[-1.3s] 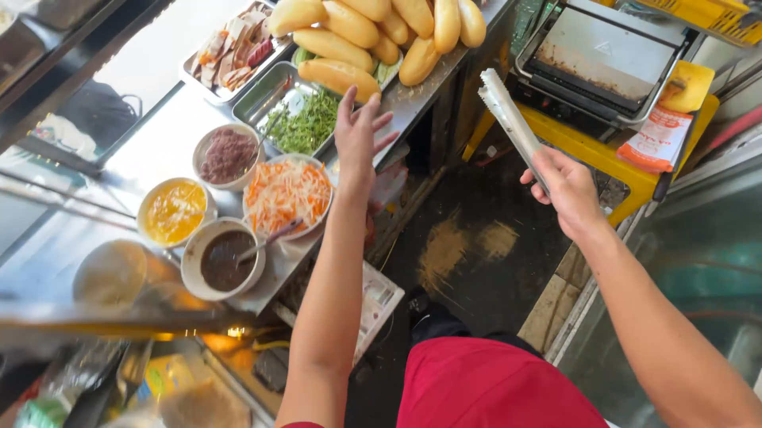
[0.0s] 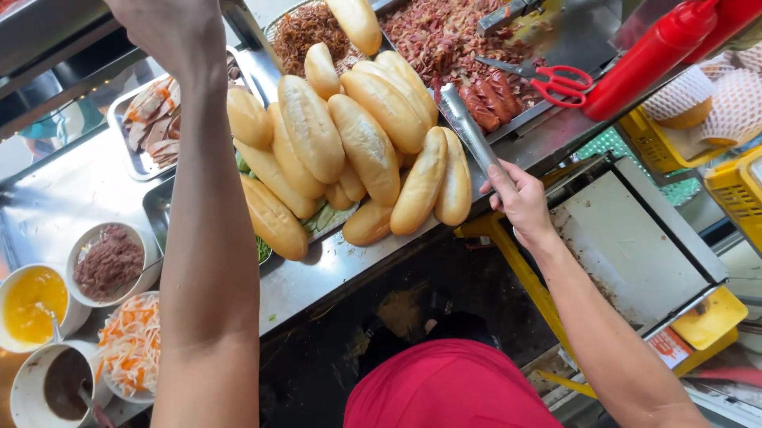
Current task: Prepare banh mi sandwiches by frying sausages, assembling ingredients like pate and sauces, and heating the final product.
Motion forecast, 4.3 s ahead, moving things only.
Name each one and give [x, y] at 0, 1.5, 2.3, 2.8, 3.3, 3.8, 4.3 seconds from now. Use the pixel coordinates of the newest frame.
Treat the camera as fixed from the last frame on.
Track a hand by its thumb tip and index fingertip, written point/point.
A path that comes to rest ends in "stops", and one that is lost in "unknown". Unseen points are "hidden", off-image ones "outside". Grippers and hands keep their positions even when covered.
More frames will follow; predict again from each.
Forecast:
metal tongs: [474, 140] [567, 89] [511, 101] [511, 131] [499, 138] [468, 152] [466, 151]
red-handled scissors: [542, 78] [542, 78] [542, 78] [542, 78] [542, 78] [520, 85] [532, 121]
right hand: [493, 170]/[485, 161] [583, 106]/[585, 87] [543, 121]/[535, 110] [534, 140]/[533, 125] [549, 135]/[538, 125] [540, 114]/[537, 81] [532, 136]/[537, 125]

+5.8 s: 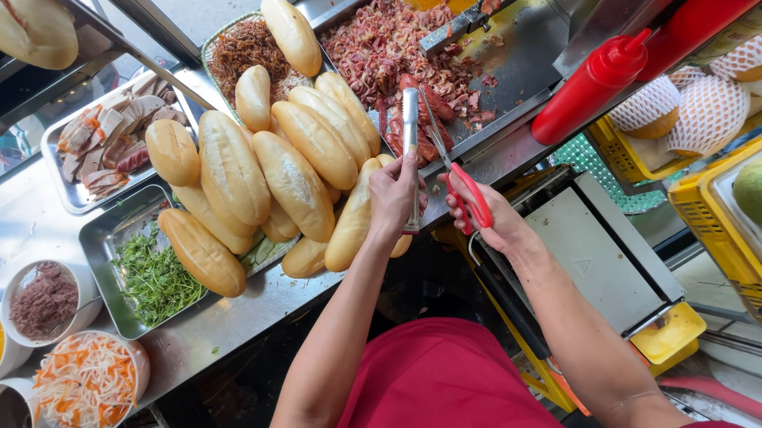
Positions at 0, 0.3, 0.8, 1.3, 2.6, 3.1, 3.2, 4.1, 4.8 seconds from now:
metal tongs: [411, 155] [410, 157] [411, 166] [404, 172] [426, 144] [420, 150] [415, 147] [370, 165] [281, 272]
red-handled scissors: [452, 169] [450, 170] [448, 163] [445, 161] [466, 129] [481, 125] [494, 121] [489, 135] [489, 135]
split baguette with pate and chili sauce: [33, 30] [33, 30] [33, 30] [33, 30] [33, 30] [33, 30] [33, 30] hidden [153, 288]
left hand: [412, 150]/[423, 172] [412, 153]/[422, 176] [413, 161]/[424, 181] [408, 169]/[418, 188] [429, 134]/[434, 158] [425, 139]/[428, 163] [417, 138]/[426, 156] [112, 82]/[81, 90] [204, 307]/[159, 286]
right hand: [457, 179]/[438, 182] [454, 179]/[438, 182] [453, 169]/[436, 177] [453, 163]/[433, 171] [469, 126]/[452, 146] [472, 135]/[486, 146] [479, 143]/[505, 126] [397, 196]/[389, 188] [311, 294]/[302, 280]

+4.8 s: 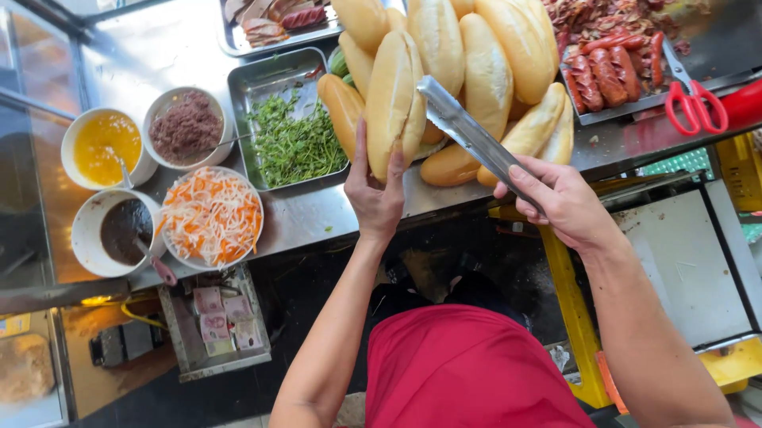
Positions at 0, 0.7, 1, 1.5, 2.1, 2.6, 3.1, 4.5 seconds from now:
metal tongs: [482, 145] [489, 156] [469, 189] [433, 177] [472, 172] [629, 116] [711, 82] [708, 80]
split baguette with pate and chili sauce: [394, 105] [408, 147] [381, 172] [311, 209] [314, 172] [439, 146] [629, 73] [625, 23]
cut red sausage piece: [613, 44] [613, 44] [613, 44] [613, 44] [613, 44] [613, 44] [613, 44] [585, 20]
cucumber slice: hidden hidden hidden hidden [377, 146] [442, 140] [617, 73] hidden
left hand: [402, 152]/[362, 119] [381, 192]/[372, 163] [411, 209]/[353, 181] [353, 238]/[282, 205] [360, 214]/[288, 159] [452, 210]/[393, 122] [620, 138]/[571, 56] [634, 85]/[569, 25]
right hand: [516, 171]/[495, 161] [521, 179]/[501, 163] [503, 203]/[484, 181] [447, 199]/[438, 171] [500, 204]/[496, 168] [628, 166]/[646, 130] [711, 99]/[724, 80] [740, 112]/[729, 88]

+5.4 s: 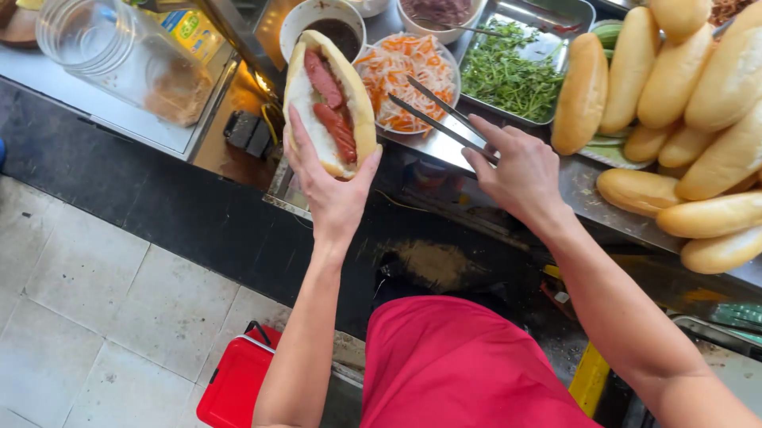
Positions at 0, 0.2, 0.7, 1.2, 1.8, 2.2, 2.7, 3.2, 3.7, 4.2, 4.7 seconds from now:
metal tongs: [450, 121] [423, 110] [451, 87] [439, 95] [450, 100] [428, 80] [397, 135] [428, 87] [529, 69] [509, 80] [509, 80]
split baguette with pate and chili sauce: [330, 105] [299, 109] [323, 88] [329, 85] [333, 82] [337, 71] [318, 70] [362, 67] [341, 76] [277, 102] [272, 103]
sauce ladle with brown handle: [344, 78] [344, 78] hidden hidden hidden hidden hidden hidden hidden [343, 65] [330, 15]
slim red sausage piece: [337, 131] [309, 134] [332, 113] [337, 109] [340, 107] [345, 99] [334, 95] [377, 102] [358, 109] [295, 133] [289, 131]
cut red sausage piece: [321, 78] [307, 88] [339, 73] [346, 70] [348, 67] [359, 56] [337, 54] [364, 47] [337, 64] [300, 92] [302, 97]
bunch of pickled carrot and daikon shreds: hidden hidden hidden hidden [398, 59] [338, 23] [317, 59] [363, 80] [343, 76] [278, 102] [270, 101]
left hand: [382, 152]/[291, 106] [348, 154]/[260, 110] [362, 135]/[285, 84] [368, 133]/[291, 79] [371, 133]/[294, 76] [381, 127]/[293, 63] [373, 114]/[276, 68] [412, 130]/[315, 73] [395, 136]/[296, 86] [326, 157]/[232, 108] [311, 153]/[235, 103]
right hand: [470, 152]/[477, 116] [435, 141]/[437, 110] [458, 120]/[466, 88] [450, 125]/[460, 90] [456, 131]/[464, 99] [434, 118]/[446, 77] [416, 159]/[416, 120] [457, 121]/[458, 79] [531, 103]/[547, 88] [368, 93]/[386, 61] [377, 18]/[378, 11]

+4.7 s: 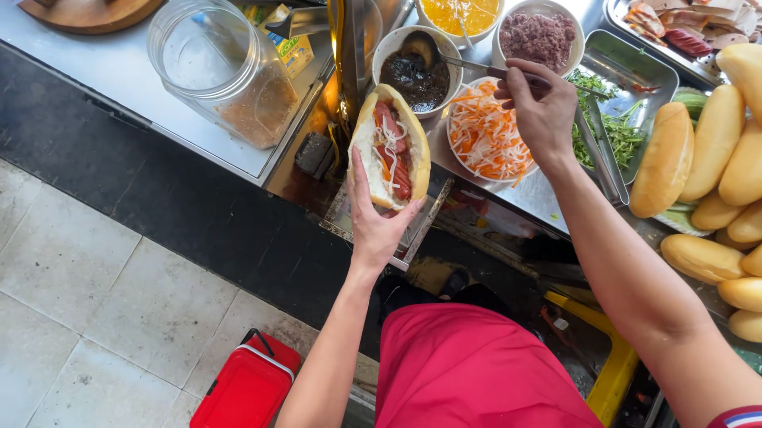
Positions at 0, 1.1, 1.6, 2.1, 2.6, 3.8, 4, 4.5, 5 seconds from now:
split baguette with pate and chili sauce: [391, 147] [450, 90] [418, 91] [519, 125] outside outside outside outside hidden
sauce ladle with brown handle: [470, 65] [570, 63] [546, 84] [504, 100] [473, 112] stops
slim red sausage piece: [400, 176] [462, 124] [429, 124] [511, 154] hidden hidden hidden hidden hidden
cut red sausage piece: [388, 128] [452, 64] [419, 69] [531, 95] hidden hidden hidden hidden hidden
bunch of pickled carrot and daikon shreds: [389, 145] [448, 86] [416, 93] [520, 118] hidden hidden hidden hidden hidden
left hand: [422, 202]/[352, 144] [486, 161]/[396, 77] [454, 156]/[372, 83] [515, 194]/[466, 112] outside [689, 408]/[686, 393] [653, 372]/[668, 380] outside [739, 412]/[739, 415]
right hand: [512, 72]/[507, 62] [644, 124]/[640, 108] [590, 136]/[589, 118] [526, 153]/[515, 136] outside outside outside [706, 420]/[696, 426] [678, 416]/[667, 415]

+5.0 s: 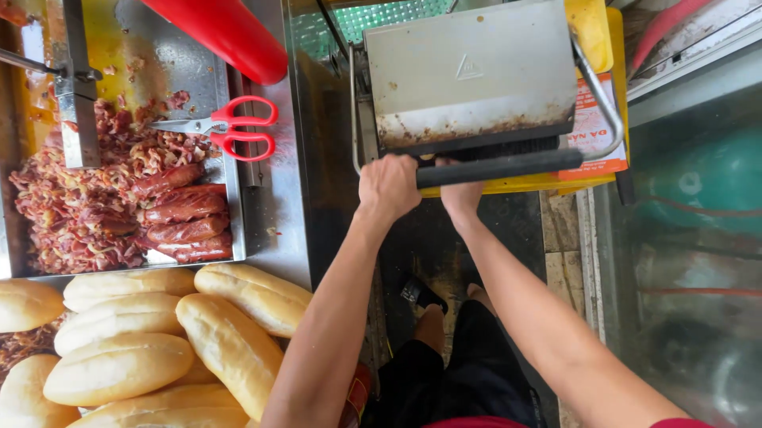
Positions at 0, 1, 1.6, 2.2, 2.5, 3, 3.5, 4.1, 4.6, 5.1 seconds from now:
sandwich press lid: [470, 81] [435, 193] [435, 193] [435, 193] [435, 193] hidden hidden hidden hidden hidden
left hand: [406, 184]/[408, 177] outside outside outside outside outside outside outside outside outside
right hand: [441, 168]/[446, 171] [295, 353]/[284, 349] outside outside outside outside outside outside outside outside

